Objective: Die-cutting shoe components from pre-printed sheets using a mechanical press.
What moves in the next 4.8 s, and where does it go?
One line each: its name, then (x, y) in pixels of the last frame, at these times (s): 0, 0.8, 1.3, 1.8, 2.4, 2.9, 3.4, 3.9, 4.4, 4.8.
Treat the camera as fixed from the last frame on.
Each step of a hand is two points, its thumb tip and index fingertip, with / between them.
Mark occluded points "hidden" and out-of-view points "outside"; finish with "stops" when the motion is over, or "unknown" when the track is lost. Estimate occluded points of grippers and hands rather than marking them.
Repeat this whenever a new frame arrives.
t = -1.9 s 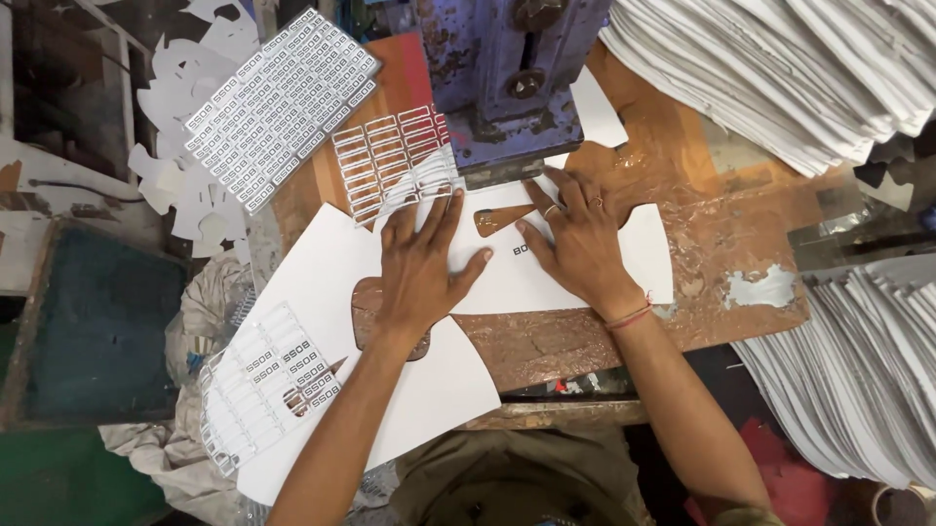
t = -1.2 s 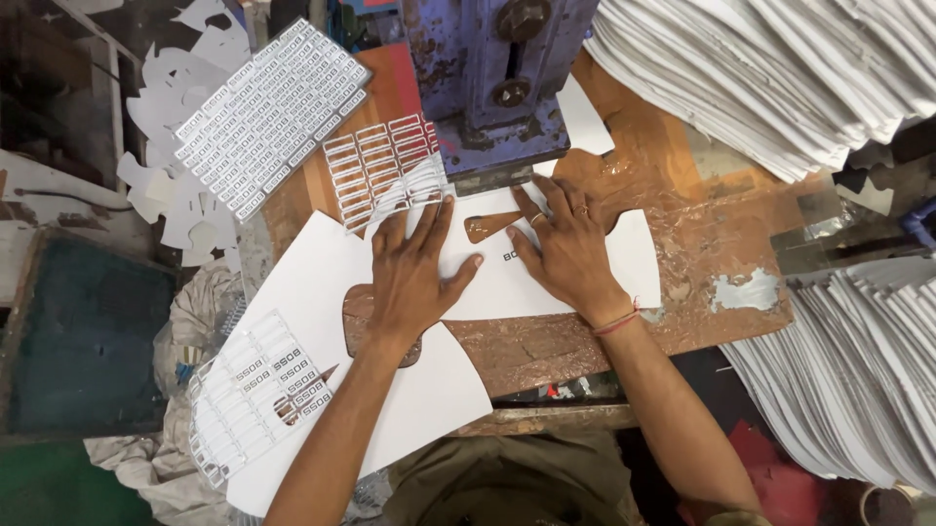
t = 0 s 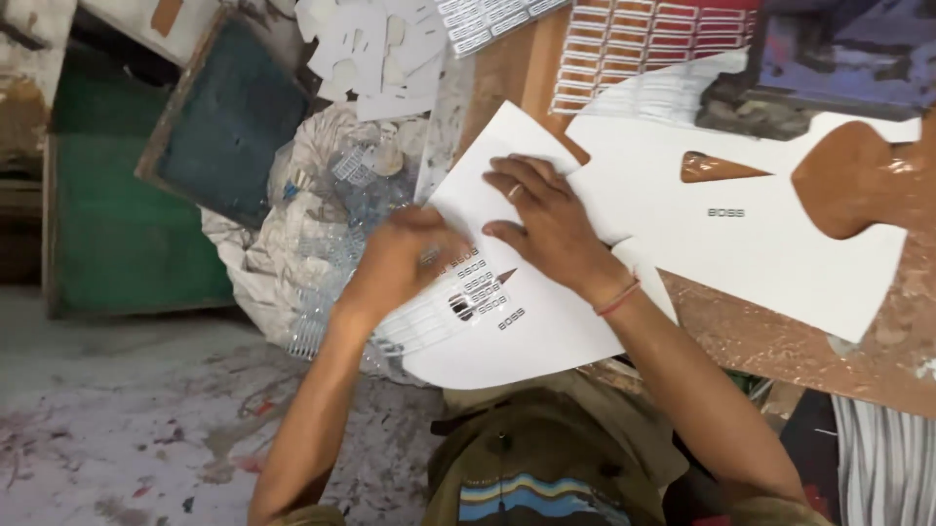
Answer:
white shoe upper with BOSS logo: (519, 278) (401, 256) outside hidden hidden hidden hidden hidden hidden hidden
white shoe upper with BOSS logo: (724, 190) (724, 190) (703, 172) (504, 250) (473, 261) stops
white shoe upper with BOSS logo: hidden hidden hidden hidden (760, 268) (749, 217) (758, 222) (760, 195) (744, 204) (748, 215)
partly used clear BOSS logo sheet: (439, 304) outside (886, 330) outside outside outside outside (547, 162) (671, 118) (666, 124)
nearly empty clear BOSS logo sheet: (651, 61) (651, 61) (611, 42) (433, 179) (426, 221) stops
left hand: (454, 267)/(453, 243) (360, 262)/(345, 212) (643, 145)/(637, 65) (447, 265)/(430, 212) (676, 199)/(675, 153) (708, 171)/(697, 64) (684, 220)/(687, 155) (674, 233)/(694, 159) (675, 232)/(679, 171) (680, 226)/(682, 151)
right hand: (488, 233)/(485, 183) outside outside unknown

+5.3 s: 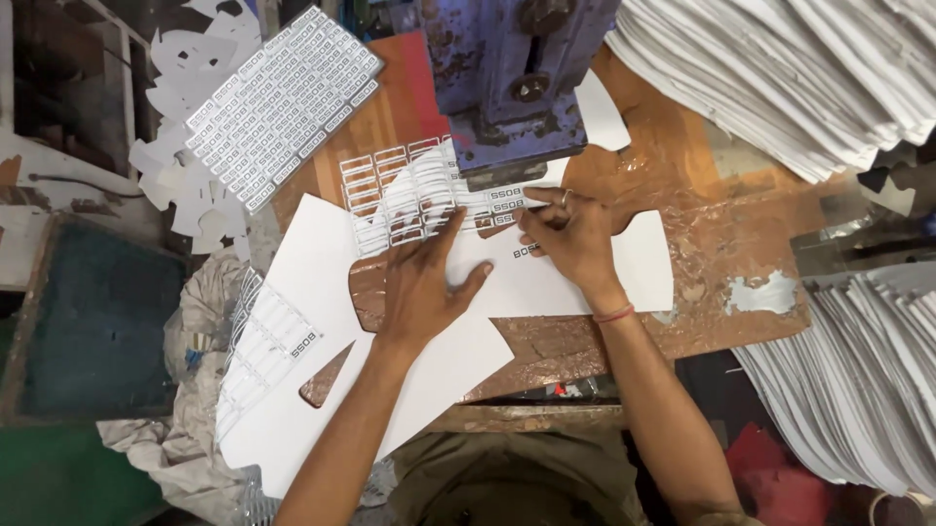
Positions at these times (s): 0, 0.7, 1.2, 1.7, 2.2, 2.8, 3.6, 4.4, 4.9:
white shoe upper with BOSS logo: (341, 367) (341, 367) (351, 369) (374, 400) (370, 372) (13, 232) hidden hidden hidden
white shoe upper with BOSS logo: (516, 243) (519, 244) (512, 236) (512, 236) (512, 236) (512, 236) (490, 205) (352, 370) (352, 370)
white shoe upper with BOSS logo: hidden hidden hidden hidden hidden hidden outside (752, 195) (523, 250)
partly used clear BOSS logo sheet: (431, 193) (436, 196) (428, 190) (428, 190) (428, 190) (428, 190) (399, 168) (272, 381) (272, 381)
nearly empty clear BOSS logo sheet: (266, 354) (266, 354) (284, 356) (287, 439) hidden hidden hidden hidden hidden
full clear BOSS logo sheet: (282, 108) (282, 108) (282, 108) (282, 108) (282, 108) (291, 84) (707, 277) (725, 300) (725, 300)
left hand: (489, 267)/(460, 209) (490, 268)/(462, 210) (323, 294)/(290, 243) (301, 400)/(297, 387) (322, 439)/(286, 425) (295, 191)/(224, 147) (458, 221)/(428, 161) (387, 264)/(382, 203) (503, 236)/(455, 162)
right hand: (520, 217)/(526, 195) (521, 217)/(527, 196) (588, 305)/(595, 297) (334, 357)/(311, 325) (387, 348)/(380, 319) (585, 295)/(591, 290) (808, 233)/(851, 186) (721, 292)/(688, 252) (577, 240)/(594, 177)

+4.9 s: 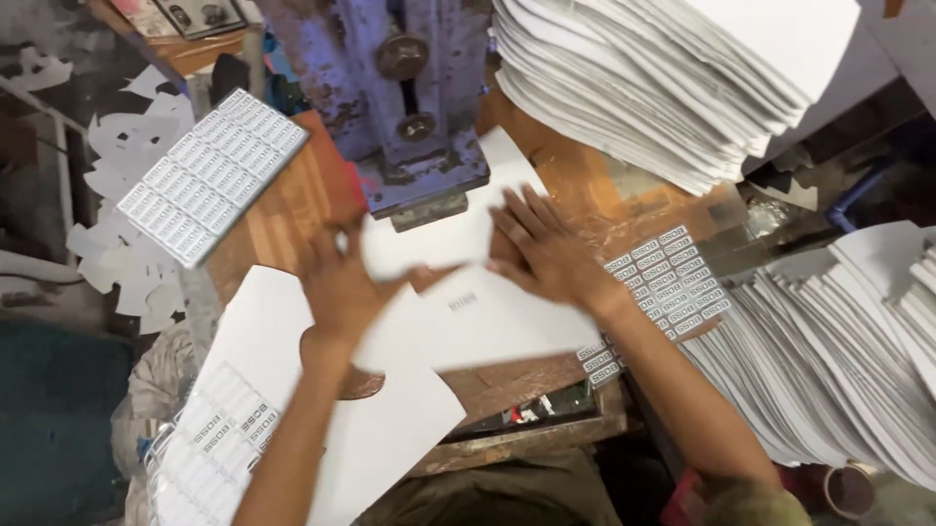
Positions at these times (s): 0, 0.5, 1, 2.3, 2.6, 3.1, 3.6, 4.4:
full clear BOSS logo sheet: (651, 302) (651, 302) (640, 295) (493, 236) (492, 235) (493, 233) (496, 236) (294, 412)
left hand: (427, 274)/(368, 213) (415, 250)/(353, 199) (413, 273)/(375, 232) (419, 296)/(394, 248) (420, 294)/(398, 247) (421, 295)/(400, 248) (420, 294)/(399, 247) (278, 363)/(246, 314)
right hand: (495, 268)/(500, 207) (488, 243)/(496, 187) (645, 273)/(679, 226) (547, 227)/(549, 213) (549, 225)/(552, 212) (549, 223)/(551, 212) (549, 223)/(550, 212) (589, 269)/(593, 239)

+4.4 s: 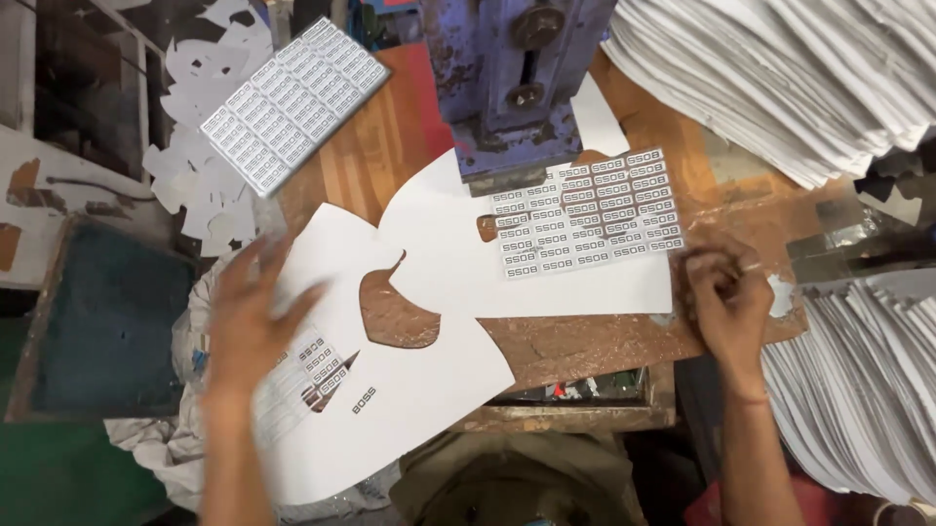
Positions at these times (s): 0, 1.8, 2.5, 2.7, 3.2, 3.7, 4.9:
white shoe upper with BOSS logo: (358, 373) (93, 157) hidden hidden hidden hidden hidden
white shoe upper with BOSS logo: (524, 238) (517, 217) (320, 358) (320, 365) stops
white shoe upper with BOSS logo: hidden outside (602, 176) (543, 235) (506, 236) (521, 231) (494, 235)
partly used clear BOSS logo sheet: (290, 387) (726, 280) (719, 283) (719, 283) (719, 283) (733, 286) (415, 180)
left hand: (350, 301)/(328, 248) (420, 188)/(383, 138) (259, 336)/(222, 308) (357, 254)/(369, 214) (485, 218)/(429, 154) (486, 226)/(438, 173) (477, 258)/(447, 203)
right hand: (678, 262)/(688, 231) (796, 242)/(834, 232) unknown

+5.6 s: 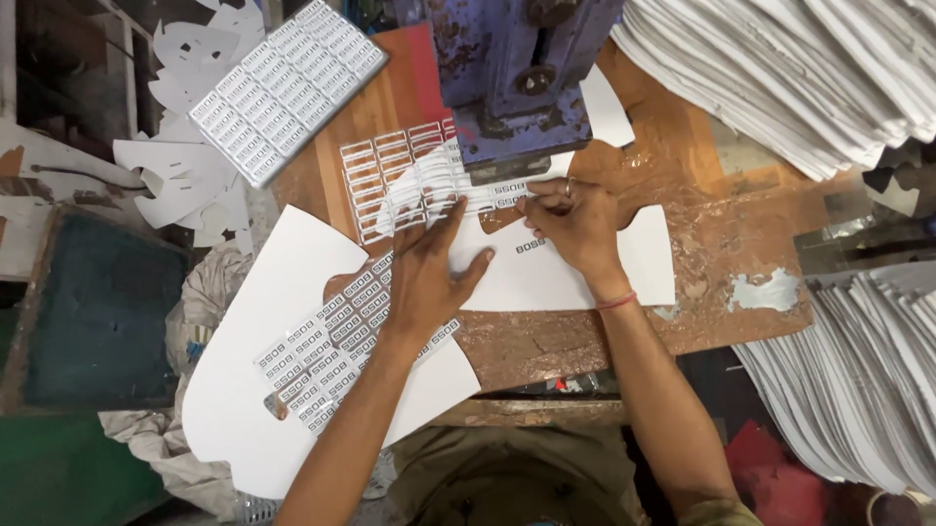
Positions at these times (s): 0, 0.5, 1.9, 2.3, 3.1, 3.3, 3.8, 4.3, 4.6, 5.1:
white shoe upper with BOSS logo: (322, 365) (322, 365) (486, 311) (454, 361) hidden hidden hidden hidden hidden hidden
white shoe upper with BOSS logo: (519, 234) (523, 240) (511, 236) (511, 236) (485, 226) (379, 313) (348, 375) stops
white shoe upper with BOSS logo: hidden hidden hidden hidden hidden outside (561, 222) (518, 227) (528, 233) (520, 238)
partly used clear BOSS logo sheet: (431, 178) (433, 186) (411, 188) (411, 188) (384, 183) (279, 314) (275, 375) stops
full clear BOSS logo sheet: (351, 345) (351, 345) (496, 328) (640, 348) (729, 311) (752, 301) (752, 301) (752, 301) (752, 301) (737, 311)
left hand: (488, 254)/(460, 199) (488, 257)/(459, 202) (451, 276)/(416, 254) (342, 331)/(329, 282) (444, 236)/(421, 183) (337, 345)/(303, 304) (398, 235)/(419, 194) (497, 213)/(446, 138) (505, 208)/(453, 146) (503, 256)/(483, 203)
right hand: (523, 205)/(527, 192) (523, 206)/(529, 191) (567, 358)/(566, 346) (668, 328)/(665, 319) unknown

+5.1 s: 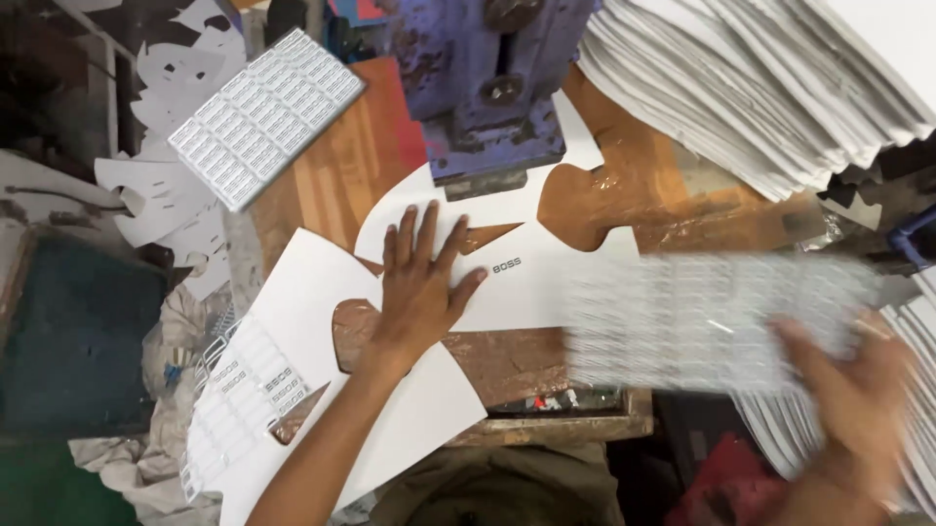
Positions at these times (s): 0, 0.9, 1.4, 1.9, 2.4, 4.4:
white shoe upper with BOSS logo: (497, 251) (502, 245) (503, 242) (503, 238) (508, 237) (463, 243)
partly used clear BOSS logo sheet: (246, 405) (246, 405) (246, 405) (246, 405) (259, 388) (705, 301)
full clear BOSS logo sheet: (709, 321) (560, 209) (560, 204) (564, 200) (511, 218) (511, 218)
left hand: (480, 270)/(459, 218) (490, 273)/(467, 216) (491, 275)/(467, 218) (490, 271)/(467, 212) (297, 334)/(262, 283) (396, 206)/(380, 196)
right hand: (777, 321)/(787, 308) (622, 203)/(624, 190) (618, 199)/(621, 189) (622, 196)/(624, 185) (644, 265)/(651, 252) unknown

